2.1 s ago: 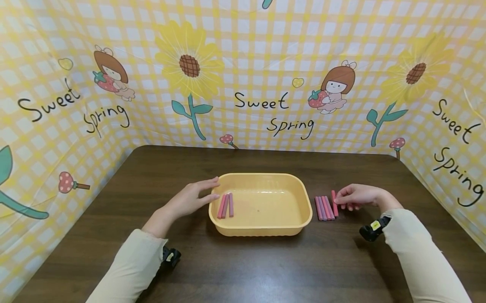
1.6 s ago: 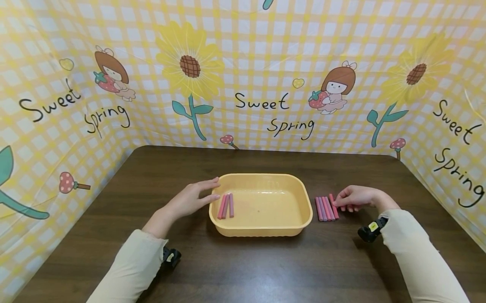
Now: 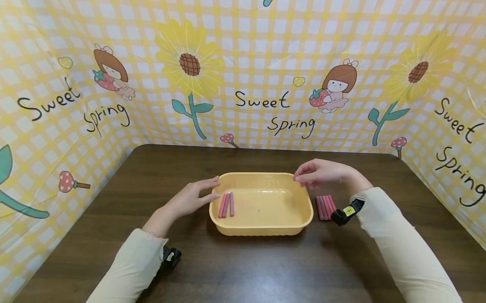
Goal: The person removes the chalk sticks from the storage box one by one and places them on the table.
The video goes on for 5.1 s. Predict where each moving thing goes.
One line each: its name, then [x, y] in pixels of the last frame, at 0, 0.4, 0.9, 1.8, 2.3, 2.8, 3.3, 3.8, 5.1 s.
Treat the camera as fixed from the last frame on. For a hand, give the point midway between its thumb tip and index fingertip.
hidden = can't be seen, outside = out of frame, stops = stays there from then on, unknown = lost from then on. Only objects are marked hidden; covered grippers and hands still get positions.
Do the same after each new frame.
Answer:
lilac chalk stick: [232, 205] [232, 205] [232, 205] [232, 205] [232, 205] [232, 205] [232, 205] [233, 205] [244, 195]
right hand: [287, 181] [271, 181] [255, 183] [237, 196] [230, 201] [227, 201] [226, 202] [227, 202] [238, 194]

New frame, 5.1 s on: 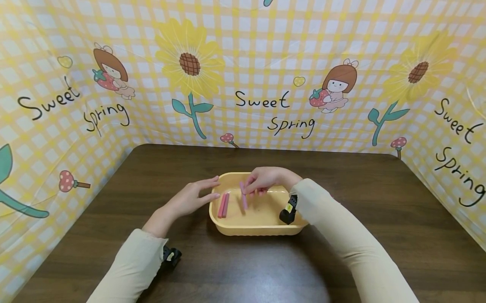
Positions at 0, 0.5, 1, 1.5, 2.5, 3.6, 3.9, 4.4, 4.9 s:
lilac chalk stick: [244, 195] [250, 192] [257, 190] [267, 187] [284, 187] [308, 186] [317, 188] [331, 193] [339, 197]
right hand: [238, 193] [245, 190] [251, 188] [260, 186] [277, 188] [301, 187] [309, 188] [322, 192] [330, 196]

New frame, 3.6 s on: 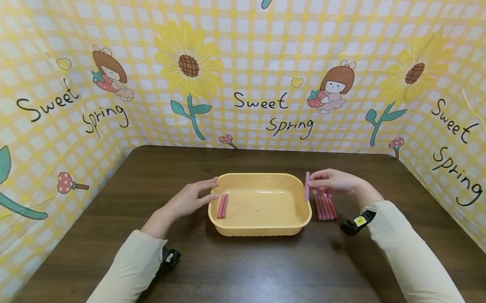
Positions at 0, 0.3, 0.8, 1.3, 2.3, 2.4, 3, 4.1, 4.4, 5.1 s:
lilac chalk stick: [307, 186] [315, 188] [329, 194] [338, 197] [336, 206] stops
right hand: [300, 187] [308, 188] [321, 192] [329, 196] [328, 204] [328, 204] [318, 190] [256, 185] [247, 188] [231, 195]

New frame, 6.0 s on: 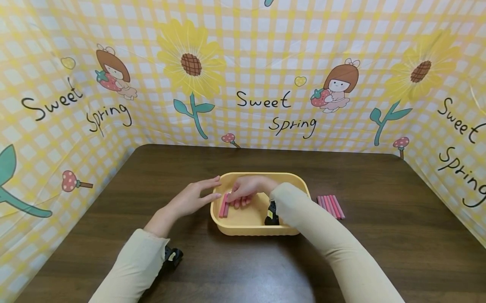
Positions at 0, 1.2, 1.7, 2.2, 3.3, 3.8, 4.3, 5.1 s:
dusty pink chalk stick: [227, 205] [227, 205] [228, 205] [229, 206] [237, 198] [243, 194] [250, 190] [266, 188]
right hand: [224, 202] [223, 203] [224, 202] [225, 202] [231, 194] [237, 190] [245, 188] [261, 186]

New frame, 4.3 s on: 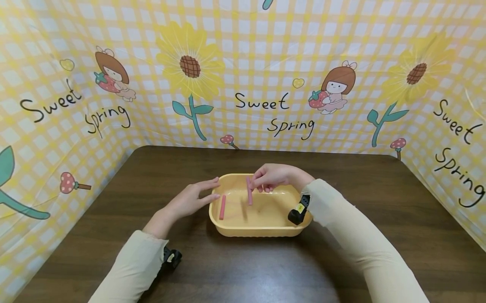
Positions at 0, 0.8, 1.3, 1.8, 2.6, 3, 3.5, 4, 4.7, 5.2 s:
dusty pink chalk stick: [249, 191] [265, 189] [274, 189] [286, 187] [313, 187] [329, 190] [343, 199] [341, 205] stops
right hand: [244, 188] [260, 187] [268, 186] [280, 186] [305, 185] [321, 189] [334, 197] [333, 204] [329, 200] [301, 185]

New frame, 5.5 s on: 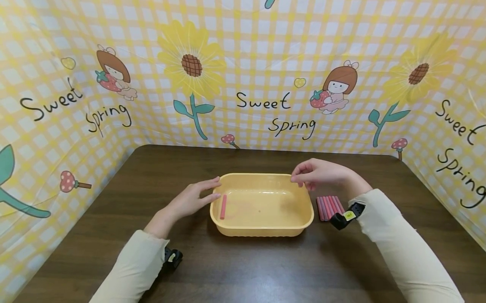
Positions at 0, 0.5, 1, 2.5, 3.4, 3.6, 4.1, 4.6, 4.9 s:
bright pink chalk stick: [223, 207] [223, 207] [223, 207] [224, 207] [228, 205] [230, 204] [237, 198] [244, 193] [251, 191]
right hand: [283, 181] [256, 185] [238, 189] [219, 203] [222, 201] [224, 199] [229, 193] [237, 189] [243, 188]

